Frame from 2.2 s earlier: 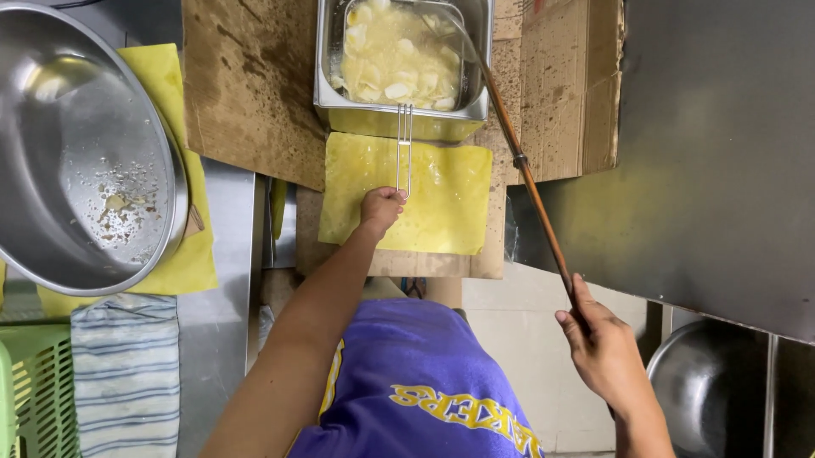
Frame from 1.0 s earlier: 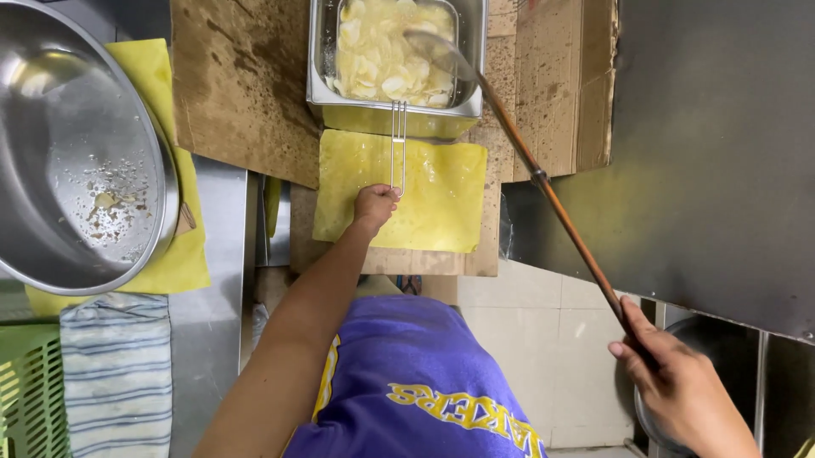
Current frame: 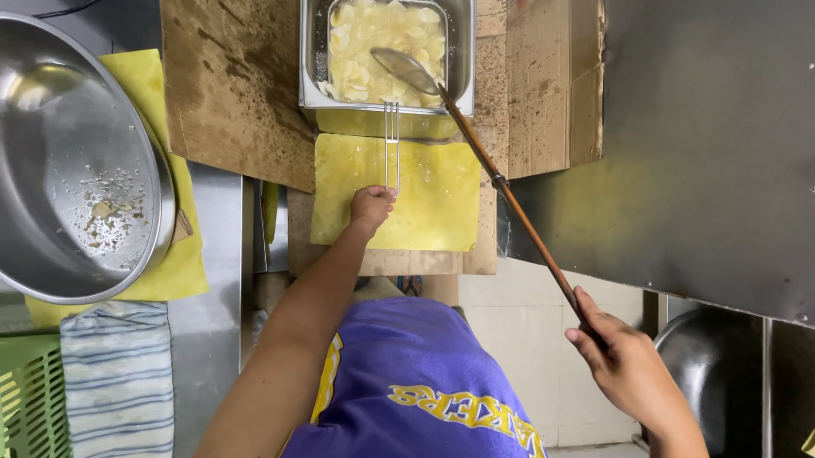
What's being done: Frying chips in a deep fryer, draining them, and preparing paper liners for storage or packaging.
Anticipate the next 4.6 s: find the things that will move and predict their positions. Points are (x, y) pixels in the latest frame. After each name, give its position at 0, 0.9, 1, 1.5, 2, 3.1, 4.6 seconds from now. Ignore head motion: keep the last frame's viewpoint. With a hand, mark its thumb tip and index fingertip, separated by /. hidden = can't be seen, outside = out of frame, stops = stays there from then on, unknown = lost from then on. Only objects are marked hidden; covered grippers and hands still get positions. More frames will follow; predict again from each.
mesh skimmer with long wooden handle: (500, 183) (471, 169) (462, 172) (471, 166) (486, 151) (477, 121) (483, 145)
right hand: (570, 336)/(573, 292) (549, 317)/(547, 272) (546, 308)/(545, 267) (579, 300)/(575, 253) (587, 296)/(584, 252) (564, 254)/(557, 213) (547, 276)/(549, 241)

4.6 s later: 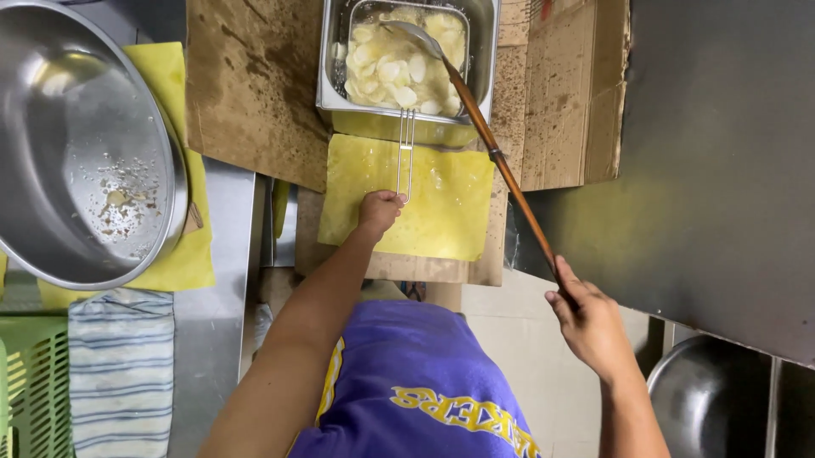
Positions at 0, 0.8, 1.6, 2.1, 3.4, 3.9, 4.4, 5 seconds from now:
mesh skimmer with long wooden handle: (497, 156) (498, 157) (496, 163) (495, 167) (511, 177) (479, 175) (477, 177) (472, 196)
left hand: (405, 195)/(403, 197) (405, 196)/(403, 196) (405, 194)/(401, 196) (402, 195)/(401, 192) (314, 384)/(319, 387) (247, 348)/(247, 345) (172, 352)/(185, 364) (167, 353)/(180, 369)
right hand: (552, 294)/(557, 258) (545, 288)/(550, 257) (543, 305)/(550, 267) (533, 300)/(540, 264) (551, 310)/(557, 277) (521, 310)/(528, 277) (510, 313)/(522, 283) (537, 338)/(551, 293)

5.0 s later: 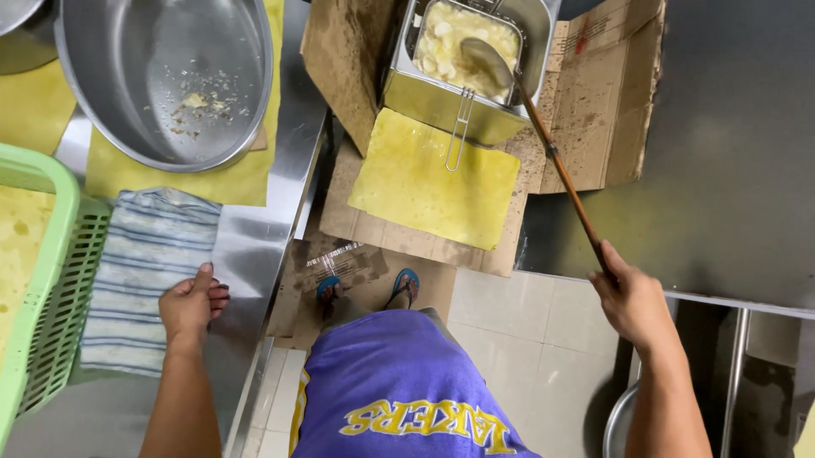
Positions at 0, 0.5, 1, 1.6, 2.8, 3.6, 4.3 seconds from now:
mesh skimmer with long wooden handle: (551, 151) (622, 147) (599, 110) (619, 131) (554, 151) stops
right hand: (596, 279)/(607, 245) (754, 281)/(741, 242) (721, 231)/(707, 191) (712, 277)/(714, 231) (609, 279)/(613, 240) (591, 275)/(601, 247) (566, 285)/(581, 253)

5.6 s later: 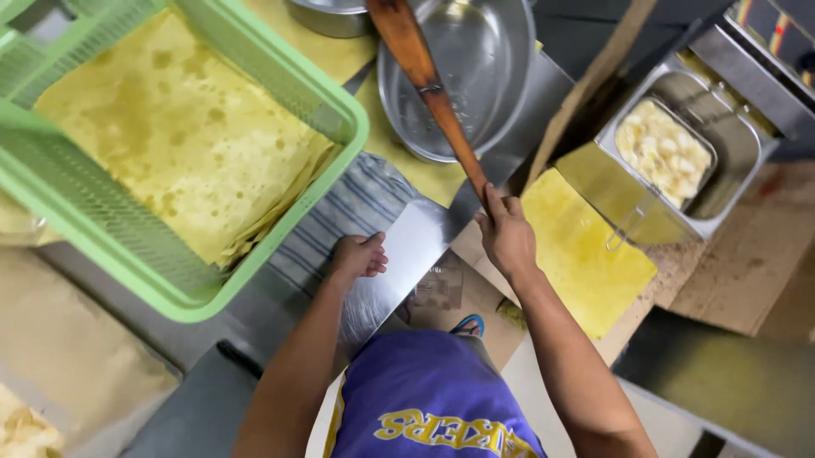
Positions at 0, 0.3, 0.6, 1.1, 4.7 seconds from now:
mesh skimmer with long wooden handle: (432, 92) (400, 103) (400, 103) (400, 103) hidden
left hand: (385, 235)/(382, 252) (377, 237)/(375, 252) (368, 235)/(366, 250) (518, 373)/(508, 380) outside
right hand: (478, 218)/(487, 188) (540, 272)/(538, 265) (522, 408)/(530, 404) outside unknown

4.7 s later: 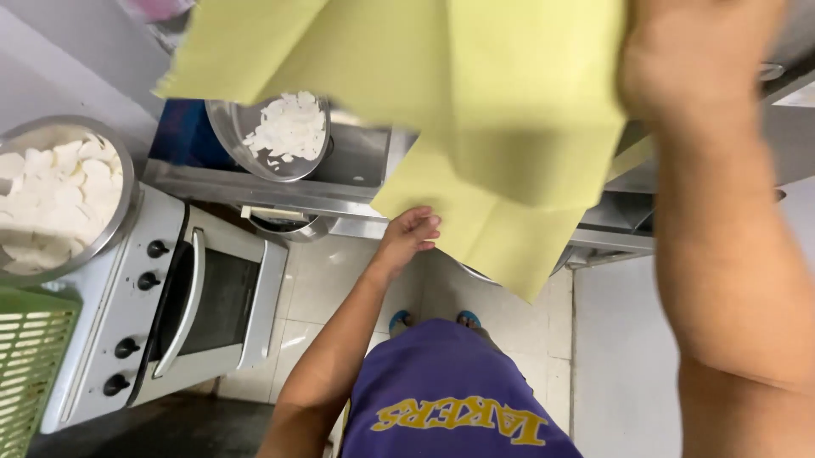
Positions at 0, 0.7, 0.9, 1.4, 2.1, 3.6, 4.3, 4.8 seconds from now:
large folded yellow paper: hidden (450, 210) (463, 208) (469, 202) (478, 199) (480, 200) (486, 200) (500, 198)
left hand: (435, 219)/(427, 208) (374, 243)/(374, 245) (393, 251)/(391, 254) (385, 214)/(381, 228) (422, 224)/(422, 232) (429, 225)/(423, 232) (429, 228)/(427, 241) (455, 228)/(457, 236)

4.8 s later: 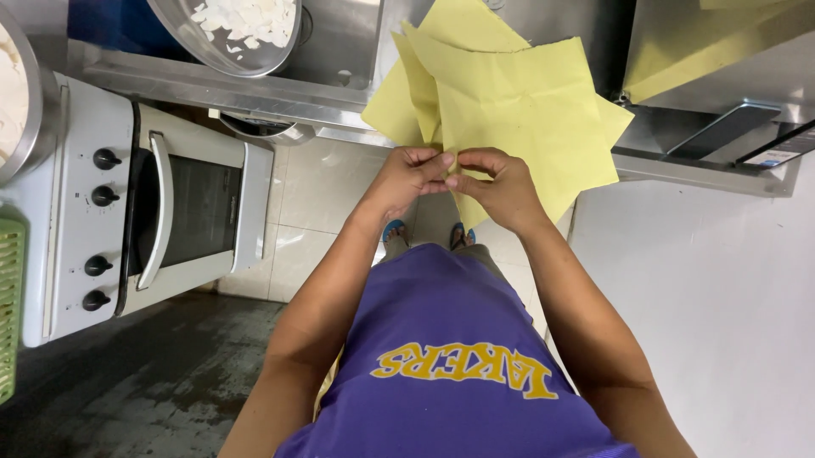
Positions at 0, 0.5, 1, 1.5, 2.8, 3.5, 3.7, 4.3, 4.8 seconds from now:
large folded yellow paper: (516, 121) (521, 122) (512, 127) (505, 125) (506, 123) (554, 103) (573, 103) (575, 130) (603, 146)
left hand: (455, 157)/(457, 166) (459, 153)/(461, 160) (443, 137)/(446, 146) (447, 150)/(439, 147) (457, 157)/(456, 167) (333, 136)/(331, 127) (343, 145)/(318, 125) (545, 165)/(543, 158) (512, 158)/(522, 134)
right hand: (449, 180)/(458, 161) (471, 188)/(470, 170) (474, 214)/(470, 191) (480, 177)/(474, 178) (466, 176)/(461, 169) outside outside (786, 313)/(803, 324) outside

